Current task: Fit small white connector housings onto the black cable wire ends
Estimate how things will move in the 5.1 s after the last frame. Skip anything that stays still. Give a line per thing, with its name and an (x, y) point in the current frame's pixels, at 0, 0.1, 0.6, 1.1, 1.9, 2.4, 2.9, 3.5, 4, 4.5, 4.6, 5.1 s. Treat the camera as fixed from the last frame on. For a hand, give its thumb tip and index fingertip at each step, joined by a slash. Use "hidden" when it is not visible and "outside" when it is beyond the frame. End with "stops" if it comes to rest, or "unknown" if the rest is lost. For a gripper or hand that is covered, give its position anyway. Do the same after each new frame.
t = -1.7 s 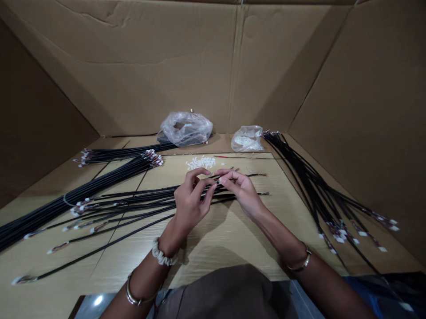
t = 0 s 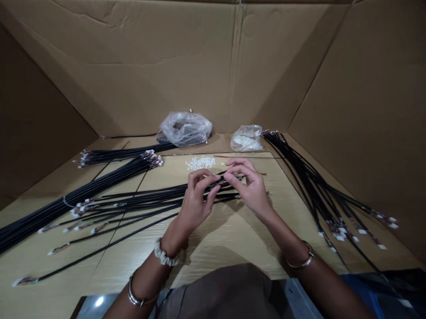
left hand: (220, 188)/(218, 176) (220, 188)/(217, 176) (213, 187)/(209, 176) (214, 185)/(211, 176) (217, 185)/(215, 178) (216, 185)/(214, 179) (216, 184)/(214, 182) (215, 183)/(213, 181) stops
right hand: (224, 174)/(225, 178) (225, 174)/(225, 179) (220, 188)/(217, 193) (218, 177)/(219, 181) (218, 175)/(215, 175) (218, 175)/(214, 174) (218, 175)/(216, 176) (217, 176)/(216, 177) (219, 174)/(215, 173) (219, 175)/(217, 176) (219, 176)/(217, 177) (217, 181)/(219, 183)

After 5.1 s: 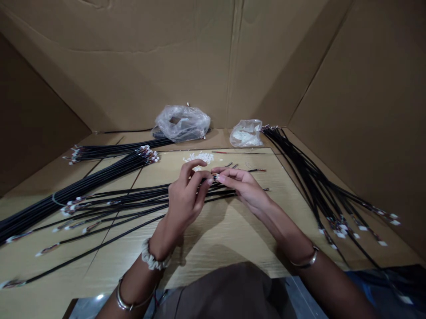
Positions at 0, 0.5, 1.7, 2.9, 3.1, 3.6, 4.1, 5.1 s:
small white connector housing: (218, 177) (217, 177) (218, 177) (220, 171) (220, 172) (218, 172) (216, 173) (213, 166)
right hand: (215, 177)/(218, 180) (215, 177)/(219, 180) (216, 178)/(220, 179) (218, 171)/(220, 175) (216, 173)/(216, 173) (216, 173)/(216, 177) (214, 174)/(215, 176) (207, 177)/(202, 170)

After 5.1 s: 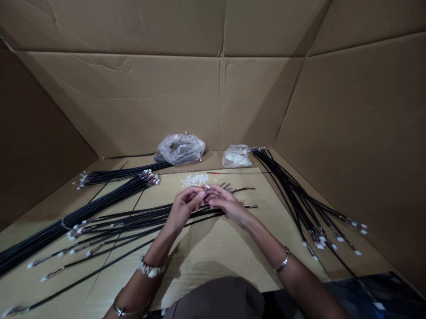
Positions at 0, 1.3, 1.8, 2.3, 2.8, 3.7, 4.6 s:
black cable with coloured wire ends: (123, 232) hidden (280, 194) stops
black cable with coloured wire ends: hidden hidden hidden (152, 215) (152, 215) (142, 202) (150, 191)
small white connector housing: hidden hidden hidden hidden (210, 175) (212, 140) (188, 144)
left hand: (206, 196)/(207, 192) (216, 210)/(214, 202) (233, 206)/(231, 198) (227, 202)/(226, 194) (221, 199)/(220, 189) (197, 144)/(200, 144) unknown

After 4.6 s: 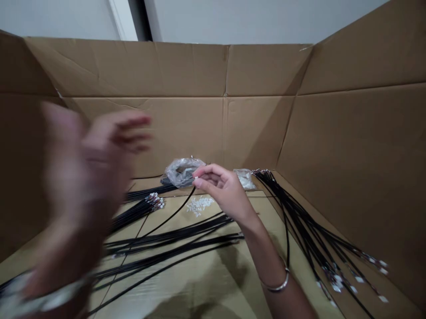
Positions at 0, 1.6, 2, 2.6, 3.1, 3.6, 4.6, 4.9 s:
black cable with coloured wire ends: (163, 224) (174, 240) (173, 237) (197, 232) (189, 218) (156, 206) (159, 211) (158, 210)
small white connector housing: (197, 178) (221, 172) (220, 173) (222, 178) (222, 174) hidden hidden hidden
right hand: (190, 183)/(194, 178) (213, 176)/(217, 172) (212, 177)/(215, 172) (215, 181)/(215, 179) (213, 174)/(216, 178) (221, 167)/(226, 173) (224, 166)/(227, 167) (223, 165)/(226, 167)

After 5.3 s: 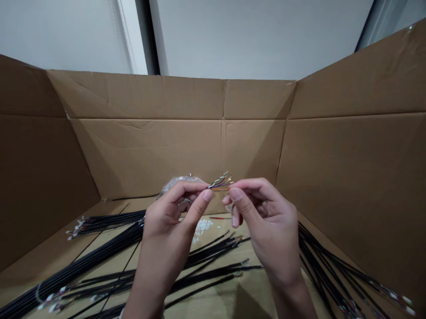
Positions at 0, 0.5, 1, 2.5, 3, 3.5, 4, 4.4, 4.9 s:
black cable with coloured wire ends: (160, 241) (169, 233) (175, 220) (175, 219) (176, 220) (173, 220) (168, 227) stops
left hand: (213, 190)/(213, 191) (206, 194)/(223, 199) (212, 195)/(217, 202) (215, 196)/(221, 203) (213, 195)/(218, 203) (209, 193)/(217, 199) stops
right hand: (227, 189)/(229, 193) (223, 199)/(216, 204) (223, 196)/(230, 195) (228, 191)/(225, 193) (224, 191)/(228, 194) (220, 196)/(222, 191) (219, 199)/(220, 196) (217, 201)/(221, 196) (216, 201)/(225, 199)

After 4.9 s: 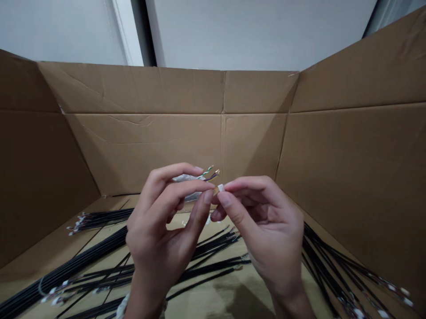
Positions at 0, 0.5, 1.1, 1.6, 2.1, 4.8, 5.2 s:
black cable with coloured wire ends: (163, 222) (163, 221) (163, 221) (164, 221) (164, 221) (202, 253) (197, 251)
small white connector housing: (221, 188) (220, 189) (220, 188) (220, 189) (219, 189) (229, 185) (235, 181)
right hand: (214, 195)/(223, 193) (214, 196)/(223, 194) (213, 196)/(222, 194) (214, 195)/(223, 196) (214, 196)/(222, 197) (223, 186)/(223, 182) (232, 180)/(232, 178)

